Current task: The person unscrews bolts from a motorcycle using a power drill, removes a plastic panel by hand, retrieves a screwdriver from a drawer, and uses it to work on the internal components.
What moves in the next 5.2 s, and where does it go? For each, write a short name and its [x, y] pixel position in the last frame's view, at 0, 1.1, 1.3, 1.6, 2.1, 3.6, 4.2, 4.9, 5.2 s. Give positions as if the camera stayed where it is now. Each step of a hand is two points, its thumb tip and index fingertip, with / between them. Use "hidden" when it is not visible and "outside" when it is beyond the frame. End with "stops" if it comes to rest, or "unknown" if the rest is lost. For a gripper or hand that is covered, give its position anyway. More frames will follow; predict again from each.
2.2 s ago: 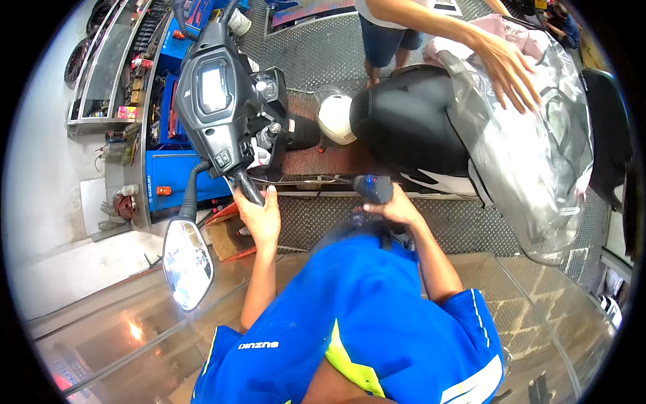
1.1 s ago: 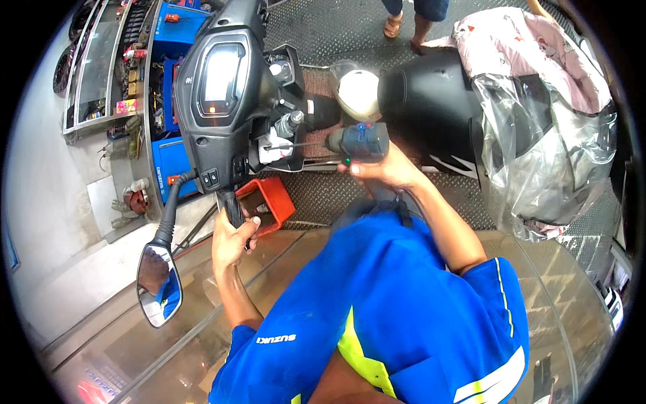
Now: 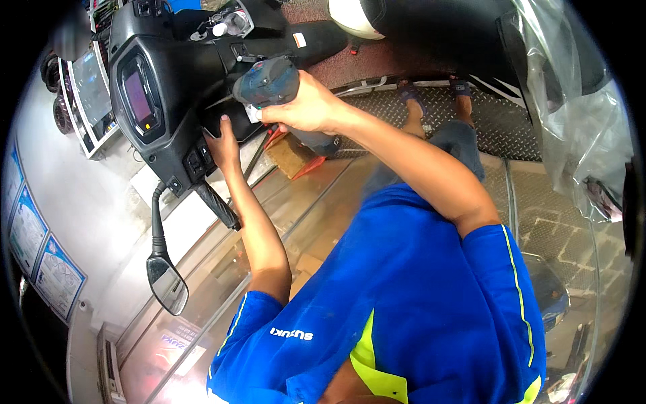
blue-grey cordless drill: [271, 86] [255, 92] [257, 93] [218, 103] [224, 98] [328, 3] outside [229, 2] [220, 28]
left hand: [225, 114]/[197, 120] [215, 118]/[193, 119] [216, 115]/[195, 118] [219, 119]/[206, 112] [217, 113]/[204, 109] [224, 124]/[227, 126] [226, 180]/[230, 183] [235, 210]/[245, 209] [239, 215]/[247, 216]
right hand: [263, 118]/[261, 106] [250, 120]/[246, 103] [250, 119]/[247, 102] [234, 123]/[233, 106] [235, 122]/[236, 106] [310, 37]/[304, 14] [232, 15]/[232, 8] [220, 18]/[219, 12] [221, 38]/[223, 30]

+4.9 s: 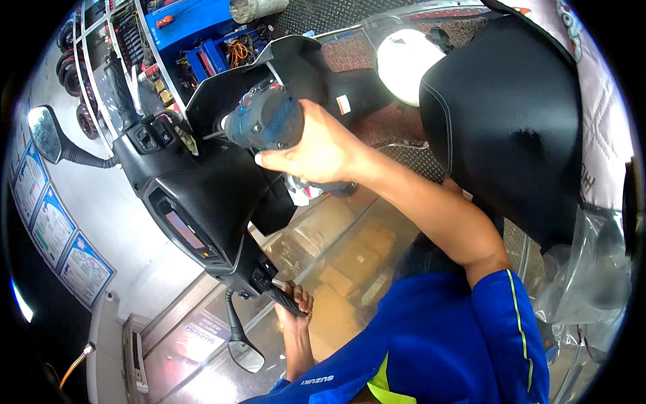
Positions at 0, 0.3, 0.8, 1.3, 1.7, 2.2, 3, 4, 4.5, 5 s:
blue-grey cordless drill: [266, 121] [261, 151] [250, 183] [241, 188] [237, 190] [231, 196] [248, 182] [248, 194] [335, 227] [426, 269]
black scooter handlebar with display and mirrors: [197, 207] [196, 209] [194, 219] [192, 222] [193, 224] [195, 229] [197, 232] [201, 228] [211, 208] [200, 210]
left hand: [282, 284]/[291, 286] [284, 284]/[292, 288] [281, 294]/[288, 296] [282, 294]/[290, 296] [283, 293]/[289, 296] [285, 292]/[287, 294] [283, 293]/[288, 293] [279, 293]/[287, 295] [295, 285]/[300, 287] [354, 148]/[359, 147]
right hand: [262, 159]/[257, 136] [266, 174]/[264, 152] [261, 196]/[256, 156] [257, 195]/[251, 150] [251, 203]/[248, 153] [260, 204]/[241, 150] [262, 183]/[254, 150] [263, 202]/[245, 148] [333, 252]/[309, 178] [420, 280]/[418, 239]

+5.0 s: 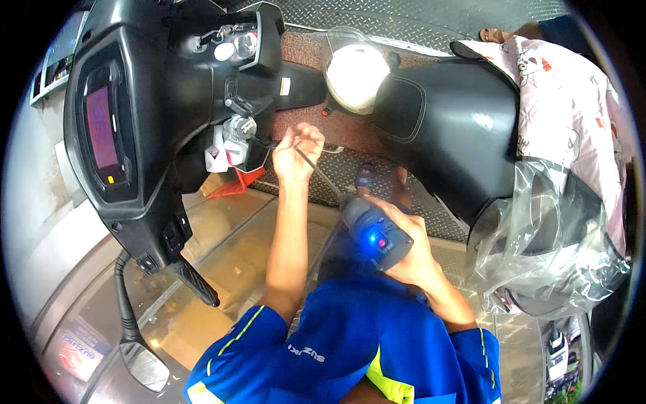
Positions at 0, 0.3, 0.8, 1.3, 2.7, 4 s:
blue-grey cordless drill: [376, 232] [376, 227] [404, 250] [354, 198] [309, 243] [339, 254]
left hand: [288, 125]/[297, 123] [328, 117]/[332, 121] [322, 129]/[333, 131] [214, 193]/[221, 199] [177, 56]/[195, 22] [235, 177]/[239, 179]
right hand: [367, 247]/[369, 200] [373, 232]/[378, 198] [395, 259]/[404, 236] [353, 211]/[355, 189] [299, 243]/[306, 244] [327, 259]/[341, 256]

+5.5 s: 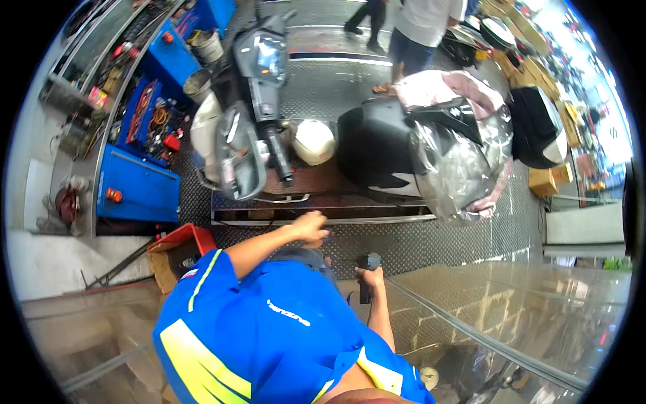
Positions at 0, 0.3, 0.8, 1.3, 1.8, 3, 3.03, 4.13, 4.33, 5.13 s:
blue-grey cordless drill: [368, 266] [338, 247] [329, 194] [324, 160] [319, 164] [313, 153] [313, 153] [325, 158] [340, 172] [289, 188]
left hand: [327, 233]/[321, 225] [244, 211]/[238, 214] [249, 191]/[246, 184] [240, 161]/[251, 160] [238, 149]/[244, 149] [220, 156]/[232, 143] [220, 156]/[231, 143] [217, 151]/[225, 142] [227, 173]/[232, 167] [231, 185]/[234, 188]
right hand: [356, 269]/[360, 267] [326, 253]/[331, 245] [313, 201]/[319, 192] [318, 170]/[309, 160] [316, 170]/[306, 166] [314, 163]/[308, 154] [314, 163]/[308, 153] [323, 167]/[317, 160] [333, 178]/[328, 174] [281, 193]/[279, 188]

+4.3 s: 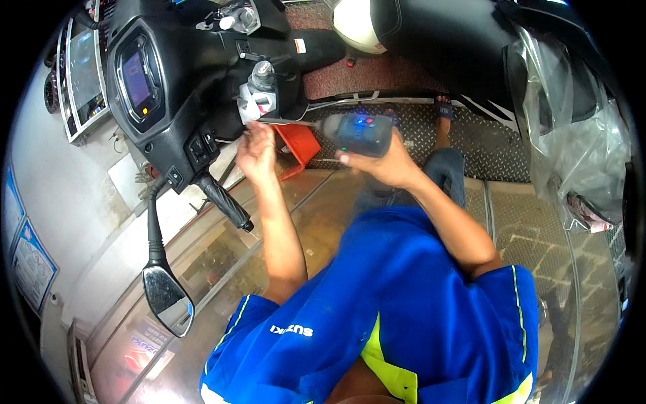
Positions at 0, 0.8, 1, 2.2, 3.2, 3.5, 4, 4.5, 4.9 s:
blue-grey cordless drill: [359, 135] [320, 128] [319, 128] [323, 121] [352, 160] [317, 177] [263, 189] [208, 154] [180, 123]
left hand: [242, 135]/[244, 127] [268, 120]/[272, 123] [269, 119]/[272, 122] [267, 119]/[268, 119] [266, 138]/[271, 142] [232, 163]/[237, 158] [211, 177]/[213, 171] [192, 150]/[190, 145] [174, 114]/[175, 112]
right hand: [340, 158]/[340, 140] [307, 142]/[306, 131] [306, 143]/[307, 132] [312, 138]/[312, 129] [346, 179]/[343, 159] [327, 190]/[319, 171] [266, 203]/[263, 186] [208, 164]/[208, 156] [181, 134]/[181, 124]

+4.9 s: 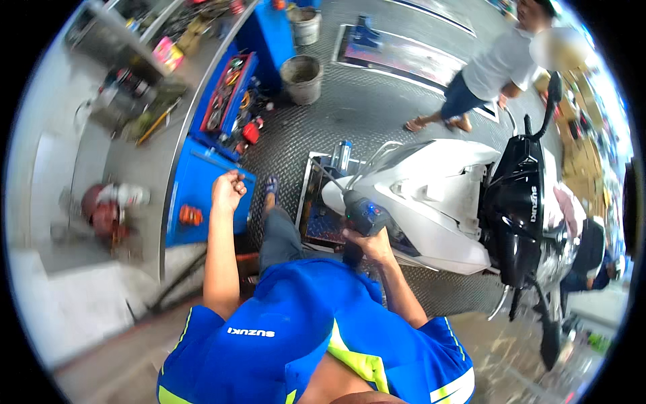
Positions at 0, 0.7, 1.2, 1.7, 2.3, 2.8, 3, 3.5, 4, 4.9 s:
blue-grey cordless drill: [364, 218] [315, 151] [368, 186] [386, 205] [395, 211] [395, 211] [396, 208] [396, 204] [396, 203] [394, 166]
left hand: [234, 174]/[237, 172] [295, 95]/[296, 103] [428, 157]/[416, 165] [451, 243]/[442, 238] [458, 239]/[448, 236] [458, 239]/[448, 234] [457, 238]/[445, 229] [469, 239]/[452, 233] [471, 240]/[456, 237] [463, 170]/[456, 177]
right hand: [344, 231]/[348, 217] [296, 149]/[306, 145] [363, 166]/[374, 171] [392, 211]/[402, 210] [402, 217]/[412, 213] [402, 218]/[410, 214] [400, 216]/[409, 213] [398, 212]/[409, 209] [398, 212]/[409, 209] [393, 168]/[409, 170]

